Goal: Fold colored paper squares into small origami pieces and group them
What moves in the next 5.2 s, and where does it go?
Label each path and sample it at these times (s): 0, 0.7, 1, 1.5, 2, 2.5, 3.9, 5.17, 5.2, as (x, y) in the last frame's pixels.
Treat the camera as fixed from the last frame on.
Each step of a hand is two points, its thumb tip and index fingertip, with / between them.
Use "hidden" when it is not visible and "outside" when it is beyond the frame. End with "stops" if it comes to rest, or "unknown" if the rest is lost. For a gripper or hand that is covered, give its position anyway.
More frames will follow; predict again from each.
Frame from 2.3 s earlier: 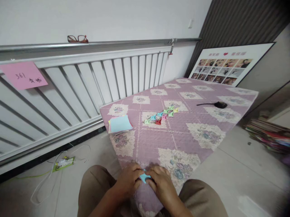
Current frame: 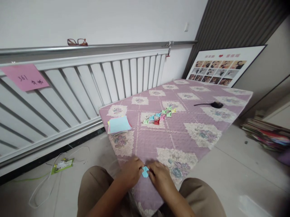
small blue origami piece: (145, 172) (145, 175) (145, 173) (147, 174) (145, 171) (146, 172) (151, 166) (153, 143) (154, 141)
left hand: (141, 169)/(143, 170) (142, 175)/(143, 174) (141, 182)/(146, 174) (139, 177)/(145, 171) (140, 172)/(144, 172) (142, 170)/(144, 172) (144, 171)/(147, 164) (146, 146)/(149, 145) (146, 144)/(149, 144)
right hand: (151, 171)/(147, 171) (149, 175)/(147, 176) (152, 181)/(145, 175) (151, 178)/(146, 172) (151, 174)/(149, 174) (148, 171)/(150, 175) (156, 166)/(154, 164) (169, 147)/(168, 144) (169, 147)/(167, 144)

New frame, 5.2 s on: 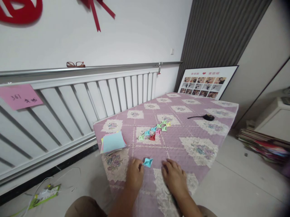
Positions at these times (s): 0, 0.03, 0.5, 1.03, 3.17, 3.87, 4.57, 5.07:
small blue origami piece: (148, 162) (148, 160) (147, 144) (147, 142) stops
left hand: (140, 166)/(143, 165) (141, 164)/(143, 163) (143, 146)/(143, 145) (143, 145)/(143, 143) unknown

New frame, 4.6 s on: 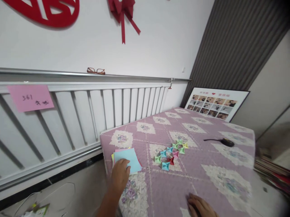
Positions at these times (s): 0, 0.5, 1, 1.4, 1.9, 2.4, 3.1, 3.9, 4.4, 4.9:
light blue paper sheet: (127, 160) (127, 160) (126, 159) (125, 156) (125, 156) (126, 160) (133, 157) (159, 195) (159, 193) (159, 192)
left hand: (128, 167)/(130, 162) (125, 174)/(127, 163) (127, 171)/(127, 164) (125, 163)/(126, 166) (123, 163)/(124, 165) (127, 170)/(125, 165) (126, 167)/(131, 164) (151, 206)/(155, 198) (145, 193)/(144, 175) (150, 195)/(152, 198)

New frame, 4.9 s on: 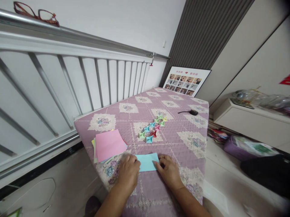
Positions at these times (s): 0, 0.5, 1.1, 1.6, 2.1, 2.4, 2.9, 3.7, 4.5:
light blue paper sheet: (146, 162) (146, 162) (145, 162) (145, 162) (145, 162) (145, 162) (148, 169) (147, 165) (145, 165)
left hand: (139, 167)/(140, 168) (137, 169)/(140, 165) (137, 173)/(138, 163) (131, 171)/(138, 166) (134, 171)/(139, 165) (137, 168)/(140, 166) (148, 185)/(148, 179) (141, 170)/(139, 172) (143, 170)/(145, 168)
right hand: (155, 161)/(159, 167) (156, 164)/(154, 157) (153, 172)/(150, 168) (151, 171)/(150, 168) (151, 171)/(150, 167) (151, 171)/(150, 168) (156, 175)/(149, 173) (151, 170)/(150, 170) (150, 166)/(153, 172)

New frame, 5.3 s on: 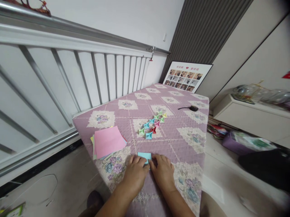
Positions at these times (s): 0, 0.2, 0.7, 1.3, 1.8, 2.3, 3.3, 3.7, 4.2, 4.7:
light blue paper sheet: (145, 159) (145, 160) (145, 160) (153, 156) (153, 165) (144, 162) (142, 158) stops
left hand: (147, 168)/(151, 165) (145, 168)/(149, 164) (142, 168)/(145, 163) (142, 164)/(139, 147) (146, 165)/(149, 154) (139, 159)/(140, 149) (134, 168)/(131, 170) (134, 167)/(131, 170) (133, 165)/(130, 167) (133, 167)/(130, 167)
right hand: (151, 160)/(152, 158) (151, 158)/(152, 154) (149, 161)/(151, 161) (155, 160)/(154, 160) (159, 159)/(158, 158) (153, 166)/(148, 164) (145, 164)/(147, 168) stops

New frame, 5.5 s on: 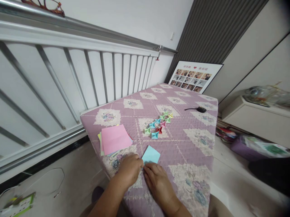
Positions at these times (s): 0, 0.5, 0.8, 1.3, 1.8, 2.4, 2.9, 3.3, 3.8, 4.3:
light blue paper sheet: (150, 157) (149, 158) (149, 158) (150, 157) (144, 164) (149, 166) (151, 164) (150, 162) stops
left hand: (140, 166)/(142, 169) (135, 168)/(137, 170) (139, 171)/(138, 166) (139, 166)/(139, 166) (136, 152)/(135, 155) (147, 175)/(148, 164) (145, 175)/(147, 174) (142, 167)/(141, 170) (140, 163)/(137, 166) (140, 164)/(138, 164)
right hand: (147, 171)/(142, 167) (154, 173)/(150, 167) (150, 171)/(149, 166) (149, 167)/(150, 166) (151, 163)/(152, 168) (156, 163)/(156, 158) (159, 167)/(155, 169) (154, 170)/(155, 171) (152, 164)/(155, 170) (151, 164)/(155, 170)

